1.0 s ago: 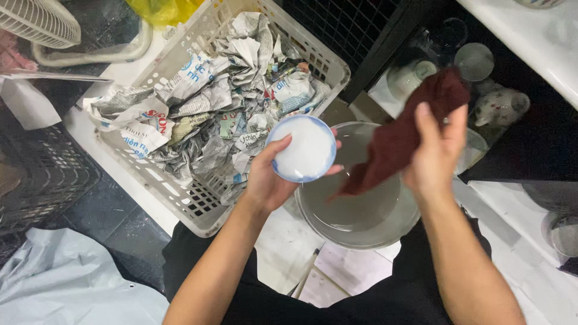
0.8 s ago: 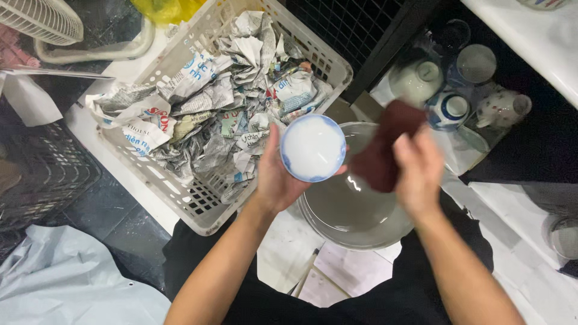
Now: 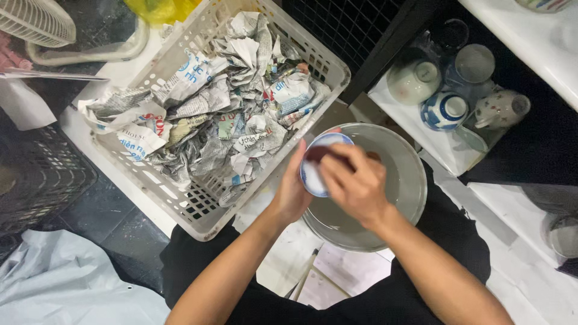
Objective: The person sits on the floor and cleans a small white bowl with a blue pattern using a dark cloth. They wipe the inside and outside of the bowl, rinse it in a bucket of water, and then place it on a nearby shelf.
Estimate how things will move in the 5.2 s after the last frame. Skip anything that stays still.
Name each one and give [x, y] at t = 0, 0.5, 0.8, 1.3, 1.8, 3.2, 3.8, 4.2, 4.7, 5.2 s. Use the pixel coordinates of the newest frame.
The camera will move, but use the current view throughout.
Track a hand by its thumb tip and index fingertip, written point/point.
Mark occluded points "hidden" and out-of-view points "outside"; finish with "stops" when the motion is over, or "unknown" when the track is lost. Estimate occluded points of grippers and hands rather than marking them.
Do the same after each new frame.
small white bowl with blue rim: [326, 164] [328, 165] [323, 170] [326, 173] [318, 179] [308, 156] [296, 151] [299, 151] [306, 155] [306, 160]
dark maroon cloth: [336, 160] [341, 155] [337, 155] [342, 159] [332, 178] [319, 160] [313, 173] [368, 153] [313, 156] [307, 168]
left hand: [299, 141]/[335, 133] [302, 142]/[337, 133] [302, 142]/[337, 135] [302, 143]/[336, 134] [306, 140]/[342, 154] [282, 127]/[317, 120] [269, 120]/[304, 111] [273, 120]/[307, 112] [279, 125]/[314, 117] [279, 130]/[317, 121]
right hand: [321, 163]/[324, 158] [327, 162]/[325, 162] [327, 158]/[331, 154] [324, 165]/[321, 166] [305, 195]/[306, 189] [308, 179]/[300, 164] [321, 193]/[310, 164] [362, 143]/[377, 111] [320, 183]/[305, 153] [314, 194]/[294, 169]

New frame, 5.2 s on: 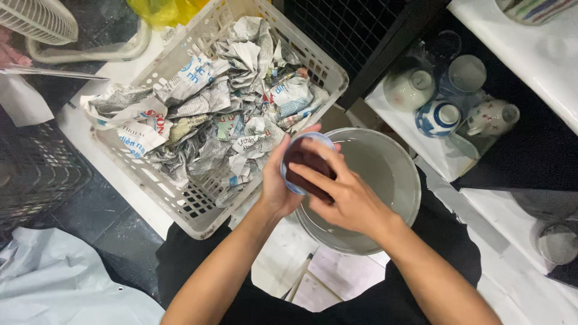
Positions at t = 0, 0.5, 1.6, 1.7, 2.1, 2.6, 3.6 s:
small white bowl with blue rim: [308, 163] [316, 173] [307, 165] [311, 167] [310, 168] [308, 165] [303, 158]
dark maroon cloth: [310, 170] [324, 171] [323, 176] [327, 167] [314, 187] [314, 184] [333, 172]
left hand: [283, 133]/[319, 126] [297, 142]/[329, 132] [284, 138]/[317, 127] [292, 140]/[321, 130] [290, 139]/[321, 130] [290, 136]/[320, 128] [285, 131]/[308, 119]
right hand: [316, 196]/[298, 170] [320, 176]/[320, 151] [315, 186]/[313, 165] [320, 175]/[321, 151] [309, 204]/[298, 182] [310, 197]/[302, 175] [329, 180]/[324, 158]

